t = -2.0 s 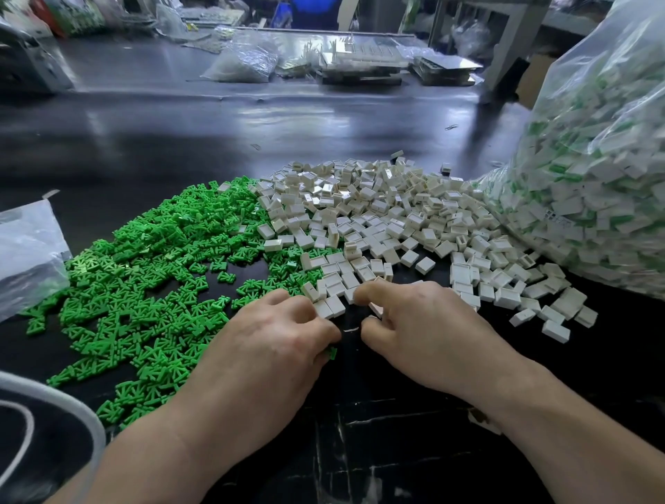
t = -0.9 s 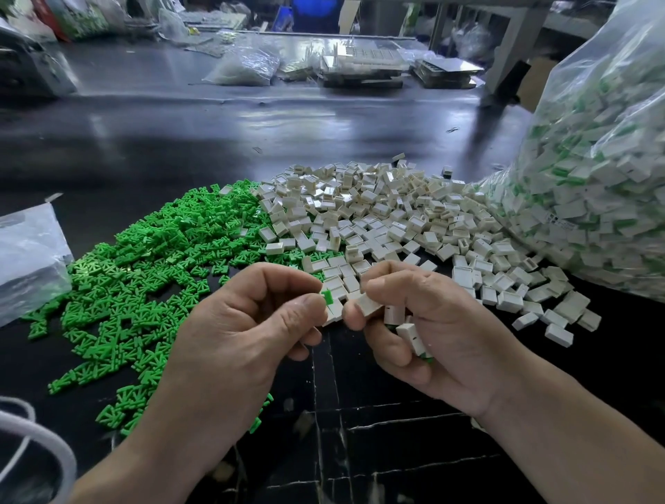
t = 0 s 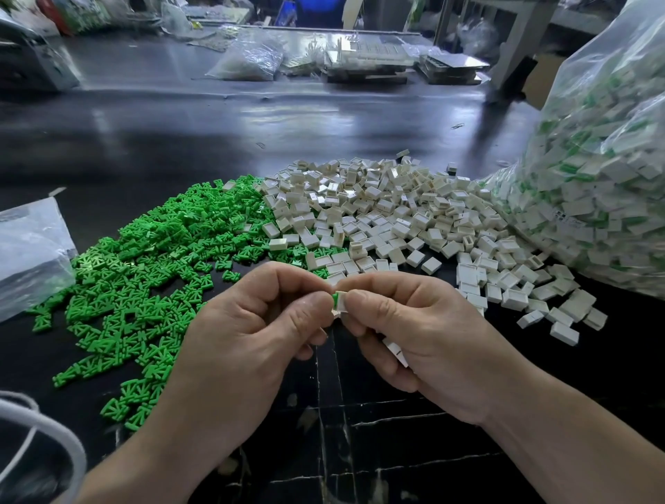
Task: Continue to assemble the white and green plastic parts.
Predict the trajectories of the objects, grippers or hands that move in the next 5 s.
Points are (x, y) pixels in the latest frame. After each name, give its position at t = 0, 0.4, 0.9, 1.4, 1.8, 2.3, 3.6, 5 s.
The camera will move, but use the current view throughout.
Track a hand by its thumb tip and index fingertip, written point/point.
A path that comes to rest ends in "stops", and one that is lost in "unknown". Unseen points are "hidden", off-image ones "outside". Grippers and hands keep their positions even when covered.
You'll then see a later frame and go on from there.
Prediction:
white plastic housing: (341, 302) (338, 313) (339, 313) (335, 294) (335, 314) hidden (356, 318) hidden
green plastic insert: (335, 300) (331, 314) (332, 313) (328, 294) (328, 312) hidden (343, 314) hidden
left hand: (338, 304)/(335, 299) (336, 299)/(365, 293) (339, 298)/(361, 296) (327, 278)/(366, 269) (329, 289)/(360, 296) (335, 302)/(362, 285) (336, 328)/(342, 311) (349, 319)/(345, 286)
right hand: (345, 301)/(325, 307) (345, 309)/(320, 322) (341, 306)/(326, 326) (341, 290)/(316, 325) (340, 304)/(318, 324) (340, 299)/(317, 320) (346, 311)/(347, 332) (344, 296)/(348, 323)

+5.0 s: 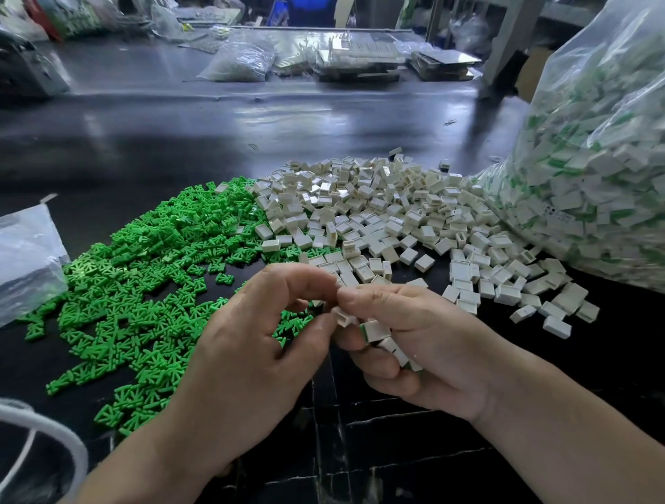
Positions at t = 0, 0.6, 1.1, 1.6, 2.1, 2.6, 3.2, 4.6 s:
bunch of assembled white and green parts: (389, 343) (394, 335) (393, 340) (377, 355) (380, 357) (386, 358) (384, 361) (395, 328)
white plastic housing: (343, 316) (347, 294) (342, 293) (322, 305) (325, 305) (327, 314) hidden hidden
green plastic insert: hidden hidden hidden (312, 297) (313, 304) (316, 312) hidden hidden
left hand: (339, 319)/(335, 286) (309, 336)/(299, 323) (290, 294)/(297, 278) (307, 302)/(303, 303) (309, 285)/(326, 291) (323, 294)/(355, 298) (332, 311)/(347, 298) (315, 307)/(317, 289)
right hand: (334, 296)/(338, 323) (344, 283)/(341, 305) (338, 299)/(332, 301) (324, 305)/(329, 332) (334, 301)/(325, 326) (331, 307)/(311, 319) (327, 309)/(310, 325) (345, 279)/(364, 299)

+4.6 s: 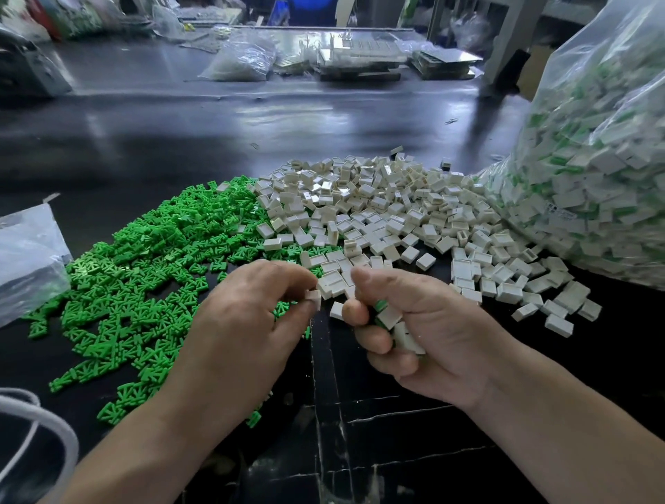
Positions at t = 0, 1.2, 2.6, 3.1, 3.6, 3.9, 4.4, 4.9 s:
bunch of assembled white and green parts: (396, 326) (397, 336) hidden hidden (389, 351) (389, 348) (393, 345) (397, 347)
white plastic housing: (313, 298) (341, 289) (322, 307) (320, 299) (330, 301) (333, 298) (338, 294) (342, 298)
green plastic insert: hidden hidden (312, 300) (316, 294) (322, 301) (326, 299) (331, 294) (334, 299)
left hand: (317, 305)/(318, 287) (314, 334)/(307, 316) (316, 290)/(307, 291) (311, 299)/(303, 303) (320, 277)/(356, 282) (321, 280)/(359, 286) (331, 274)/(365, 279) (336, 280)/(369, 285)
right hand: (346, 277)/(365, 297) (341, 293)/(335, 298) (322, 302)/(327, 324) (324, 294)/(327, 312) (334, 298)/(314, 313) (336, 294)/(311, 308) (344, 289)/(316, 299) (349, 293)/(321, 308)

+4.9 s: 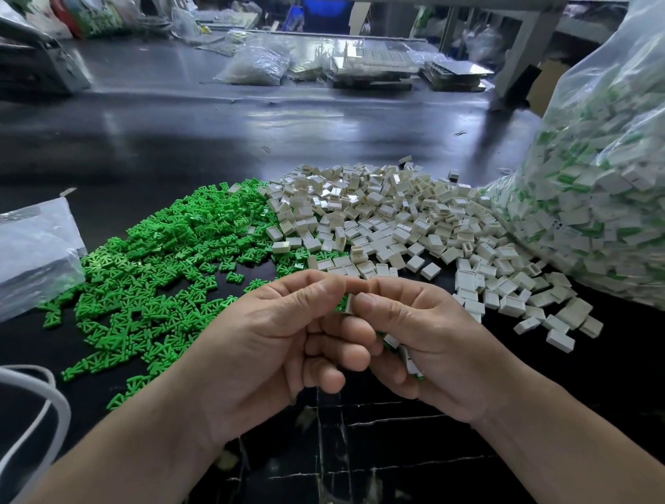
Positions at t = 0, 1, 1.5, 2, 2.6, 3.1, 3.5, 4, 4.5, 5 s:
bunch of assembled white and green parts: (402, 353) (407, 356) (403, 360) (401, 350) (398, 337) (414, 305) (405, 319) (414, 329) (406, 331) (392, 348)
white plastic housing: (350, 303) (352, 306) (343, 307) (355, 301) (369, 295) hidden hidden hidden hidden hidden
green plastic insert: (343, 303) (344, 306) (338, 307) (348, 299) (359, 289) hidden hidden hidden hidden hidden
white plastic housing: hidden hidden hidden hidden hidden hidden hidden (314, 293) (320, 292) (352, 307)
left hand: (346, 286)/(377, 292) (348, 286)/(377, 292) (342, 294)/(367, 289) (340, 307)/(358, 294) (303, 274)/(326, 265) (337, 348)/(348, 325) (334, 335)/(333, 325) (327, 299)/(323, 272) (327, 301)/(327, 276) (340, 321)/(323, 276)
right hand: (358, 299)/(329, 312) (357, 302)/(330, 316) (350, 300)/(332, 318) (339, 303)/(326, 327) (361, 290)/(368, 311) (386, 267)/(383, 270) (365, 283)/(364, 276) (369, 302)/(365, 274) (364, 296)/(370, 292) (341, 300)/(344, 310)

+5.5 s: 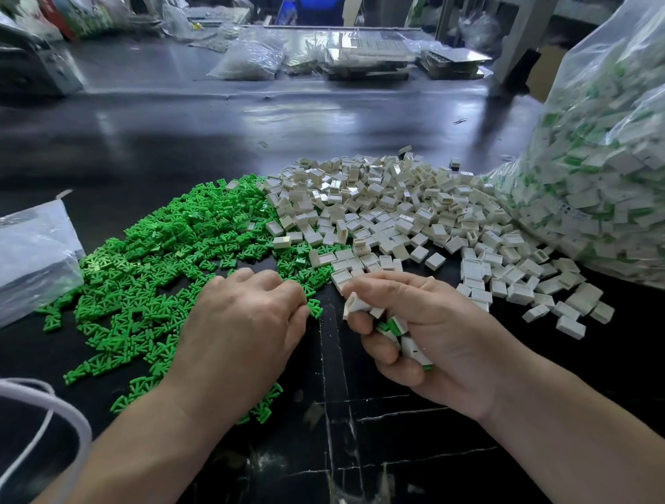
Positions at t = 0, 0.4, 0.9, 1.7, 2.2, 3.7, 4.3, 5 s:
bunch of assembled white and green parts: (400, 337) (401, 345) (391, 342) hidden hidden (379, 354) (401, 350) (385, 351)
white plastic housing: (355, 304) (354, 299) (344, 293) (341, 301) (342, 320) (327, 305) (349, 309) (341, 316)
green plastic insert: hidden (309, 282) (329, 291) (334, 302) (337, 321) (321, 305) (342, 310) (333, 315)
left hand: (307, 305)/(296, 315) (302, 276)/(310, 281) (311, 287)/(328, 290) (327, 300)/(337, 316) (331, 312)/(333, 335) (289, 257)/(339, 278) (335, 311)/(339, 302) (323, 315)/(329, 312)
right hand: (346, 291)/(340, 296) (342, 310)/(340, 301) (344, 295)/(336, 308) (338, 302)/(339, 324) (335, 319)/(347, 342) (326, 306)/(332, 330) (346, 301)/(345, 323) (338, 306)/(343, 334)

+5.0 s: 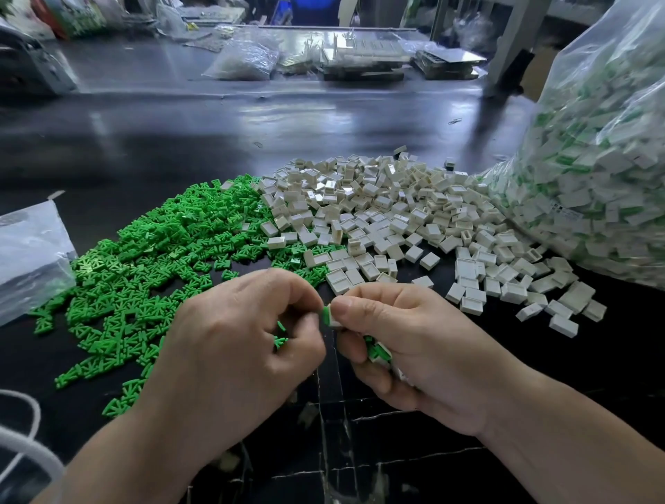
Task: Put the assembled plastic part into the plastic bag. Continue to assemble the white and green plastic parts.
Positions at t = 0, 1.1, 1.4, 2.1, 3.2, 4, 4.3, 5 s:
white plastic housing: hidden (343, 322) (343, 322) (343, 322) (347, 311) (343, 294) (340, 302) (337, 299)
green plastic insert: hidden hidden hidden hidden hidden (306, 282) (312, 285) (327, 292)

